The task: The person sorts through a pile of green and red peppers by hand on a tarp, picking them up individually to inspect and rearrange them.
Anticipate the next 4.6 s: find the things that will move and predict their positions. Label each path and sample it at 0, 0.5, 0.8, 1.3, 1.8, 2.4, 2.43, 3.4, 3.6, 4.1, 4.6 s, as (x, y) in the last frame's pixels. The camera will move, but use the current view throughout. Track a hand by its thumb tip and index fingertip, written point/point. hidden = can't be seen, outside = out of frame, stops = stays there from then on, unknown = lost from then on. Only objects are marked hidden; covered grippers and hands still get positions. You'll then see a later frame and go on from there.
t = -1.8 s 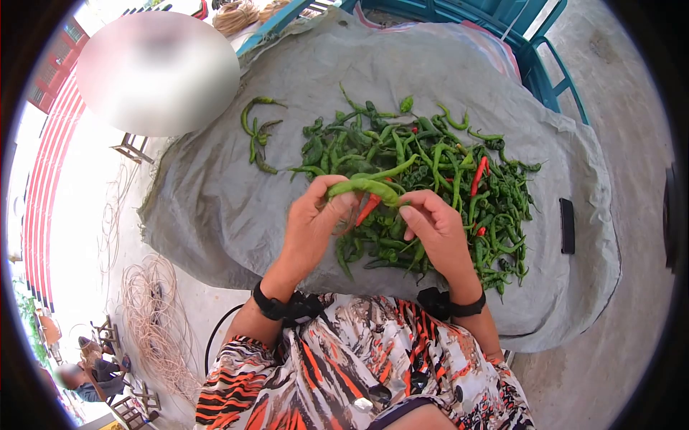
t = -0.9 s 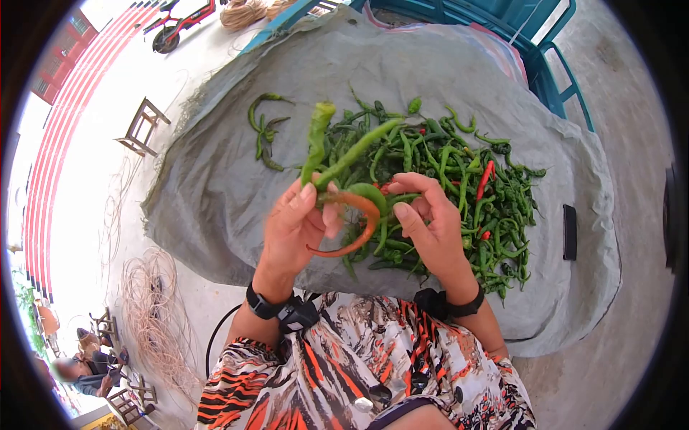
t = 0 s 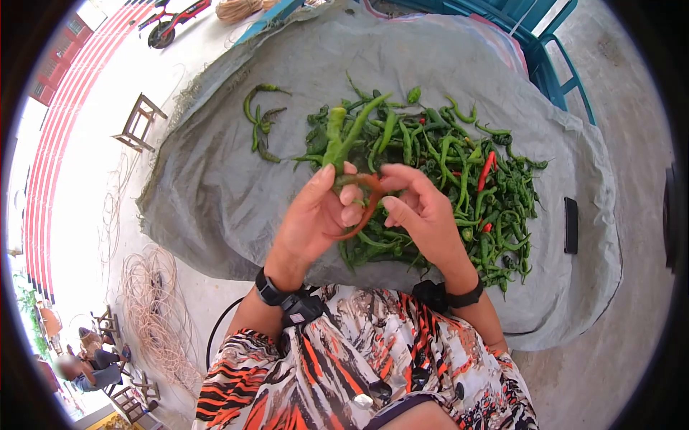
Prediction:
wrinkled light green pepper: (335, 134) (323, 139) (285, 133) (348, 138) (374, 161) (376, 177) (381, 180) (359, 166) stops
straight slender green pepper: (361, 120) (359, 128) (329, 123) (372, 144) (392, 125) (387, 135) stops
curved orange-red pepper: (374, 196) (387, 196) (393, 190) (367, 193) stops
long thin green pepper: hidden hidden (332, 175) (361, 202) (405, 182) (392, 161) stops
hooked green pepper: hidden hidden hidden hidden hidden hidden hidden (380, 214) (387, 192) (322, 138) (322, 138)
left hand: (321, 165)/(348, 168) (320, 163)/(346, 164) (303, 159)/(318, 153) (338, 175)/(354, 169) (360, 202)/(376, 189) (353, 197)/(368, 185) (355, 198)/(369, 186) (360, 222)/(368, 208) (360, 210)/(361, 199) (339, 191)/(330, 173) (366, 227)/(355, 209)
right hand: (390, 202)/(385, 172) (389, 202)/(385, 180) (401, 193)/(398, 175) (406, 193)/(403, 168) (443, 172)/(427, 172) (423, 180)/(416, 154) (424, 180)/(416, 155) (396, 221)/(397, 207) (414, 203)/(418, 192) (391, 221)/(393, 205) (404, 201)/(403, 195)

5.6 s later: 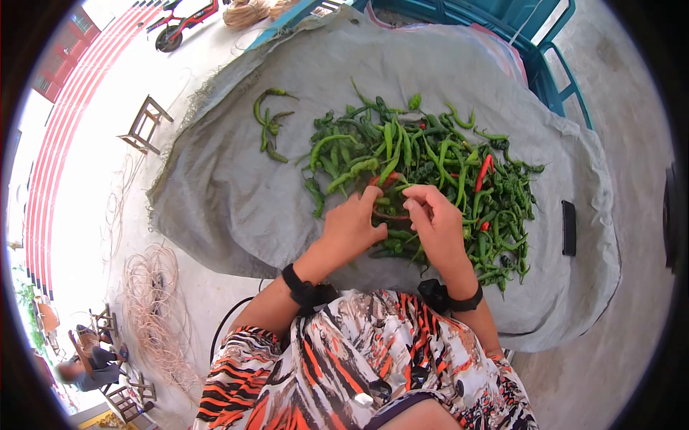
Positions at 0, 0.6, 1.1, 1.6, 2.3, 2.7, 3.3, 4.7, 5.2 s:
bright red pepper: hidden hidden (374, 198) (373, 207) (400, 137) stops
stubby green pepper: (383, 201) (387, 205) (385, 173) hidden hidden hidden hidden hidden hidden
small dark green pepper: hidden hidden hidden hidden hidden (369, 203) (406, 173) hidden hidden
left hand: (383, 228)/(377, 195) (379, 213)/(375, 201) (360, 214)/(355, 209) (349, 213)/(347, 206) (347, 219)/(346, 211) (353, 215)/(354, 206) (330, 200)/(327, 187) (378, 217)/(372, 209) (360, 184)/(366, 183)
right hand: (410, 204)/(409, 193) (404, 207)/(401, 199) (421, 175)/(421, 156) (432, 202)/(414, 188) (404, 198)/(393, 187) (375, 216)/(367, 191) (405, 187)/(397, 174) (405, 207)/(399, 199) (391, 217)/(390, 202)

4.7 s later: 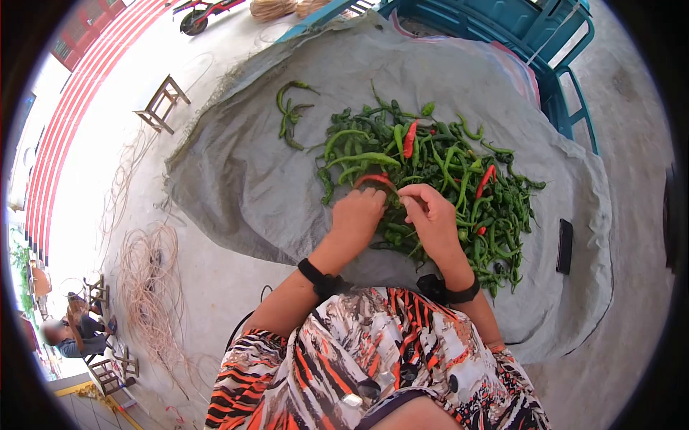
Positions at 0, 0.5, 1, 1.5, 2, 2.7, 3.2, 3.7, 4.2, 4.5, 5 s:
curved orange-red pepper: (372, 178) (372, 178) (372, 178) (372, 178) (372, 178) (372, 178) (372, 178) (372, 178) (365, 193) (362, 160) (338, 152)
short curved lime-green pepper: hidden (374, 188) (382, 180) (344, 146) stops
left hand: (381, 211)/(377, 202) (369, 174)/(374, 175) (349, 167)/(362, 169) (349, 179)/(345, 167) (344, 218)/(337, 208) (345, 196)/(349, 176) (352, 218)/(351, 213) (355, 216)/(361, 190) (360, 215)/(369, 188) (357, 178)/(360, 161) (351, 171)/(339, 141)
right hand: (408, 201)/(403, 194) (394, 208)/(394, 195) (388, 201)/(386, 201) (398, 196)/(394, 192) (400, 206)/(396, 199) (371, 246)/(367, 233) (377, 228)/(377, 214) (404, 222)/(402, 209) (403, 222)/(401, 210) (403, 215)/(406, 199) (377, 217)/(382, 208)

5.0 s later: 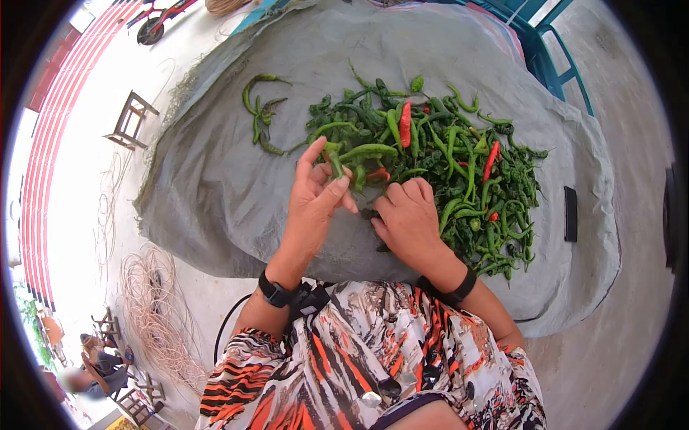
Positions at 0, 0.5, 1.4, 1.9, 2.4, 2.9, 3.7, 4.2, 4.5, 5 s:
curved orange-red pepper: (326, 159) (351, 144) stops
crumpled green pepper: hidden hidden hidden (370, 153) (390, 169) (390, 169) hidden hidden hidden hidden
curved green pepper: hidden hidden hidden hidden hidden hidden (409, 176) (372, 142) (359, 154) (338, 173)
slim curved green pepper: hidden hidden hidden hidden hidden (409, 211) (408, 216) (434, 209) (494, 208) (473, 172)
long brownish green pepper: hidden hidden hidden hidden hidden hidden hidden hidden (456, 209) (426, 160)
left hand: (345, 179)/(324, 142) (377, 208)/(376, 192) (381, 208)/(387, 190) (363, 169)/(352, 134) (385, 207)/(391, 199) (375, 199)/(380, 186) (389, 206)/(392, 190) (376, 172)/(382, 165) (380, 178)/(365, 146) (391, 185)/(397, 194)
right hand: (380, 221)/(385, 211) (403, 215)/(411, 200) (444, 218)/(448, 201) (441, 211)/(444, 199) (443, 209)/(446, 197) (427, 219)/(428, 203) (426, 215)/(428, 196) (436, 206)/(434, 187) (479, 193)/(481, 183) (447, 199)/(453, 184)

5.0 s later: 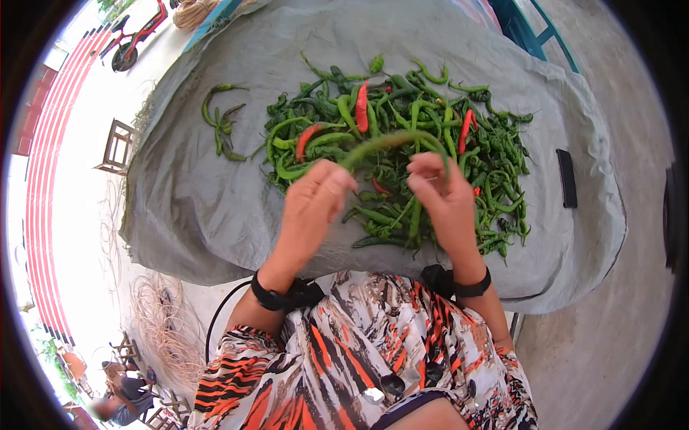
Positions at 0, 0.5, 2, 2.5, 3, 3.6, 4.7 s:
long brownish green pepper: (381, 143) (311, 118) stops
short dark green pepper: hidden hidden (378, 195) (346, 172) (341, 170) hidden hidden
small bright green pepper: hidden hidden (389, 179) (396, 180) (392, 194) (390, 198) hidden
left hand: (342, 176)/(353, 185) (355, 196)/(351, 181) (371, 203)/(383, 188) (350, 182)/(349, 168) (344, 180)/(343, 167) (382, 216)/(377, 191) (364, 189)/(363, 173)
right hand: (411, 182)/(416, 164) (380, 201)/(376, 188) (382, 202)/(389, 163) (384, 199)/(394, 169) (378, 208)/(382, 190) (396, 190)/(399, 183) (375, 217)/(376, 208)

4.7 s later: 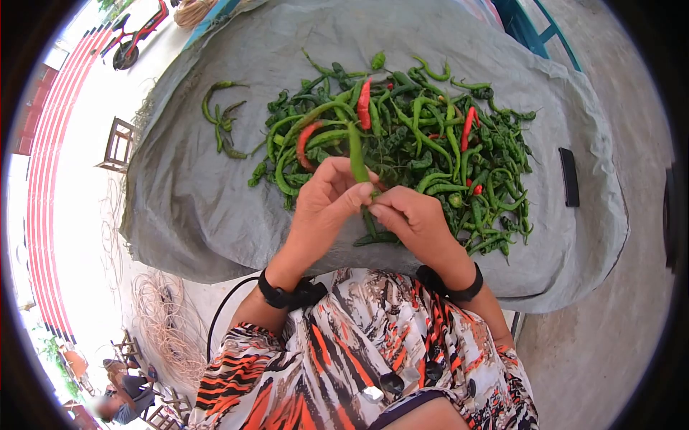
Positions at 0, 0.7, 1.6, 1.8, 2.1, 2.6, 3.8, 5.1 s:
long smooth green pepper: hidden hidden (378, 197) (355, 172) (316, 152) (316, 152) (316, 152) hidden
wrinkled dark green pepper: hidden hidden hidden hidden hidden (419, 164) (351, 149) (376, 146)
curved dark green pepper: hidden hidden hidden hidden hidden hidden (385, 257) (385, 226)
left hand: (365, 186)/(364, 170) (327, 167)/(317, 141) (374, 187)/(385, 164) (334, 168)/(348, 159) (263, 145)/(263, 129) (384, 198)/(383, 175) (364, 172)/(362, 165) (382, 235)/(385, 219)
right hand: (376, 215)/(378, 206) (390, 182)/(389, 163) (373, 230)/(368, 220) (395, 197)/(397, 183) (390, 188)/(389, 171) (416, 173)/(425, 158) (399, 177)/(399, 168) (383, 235)/(391, 219)

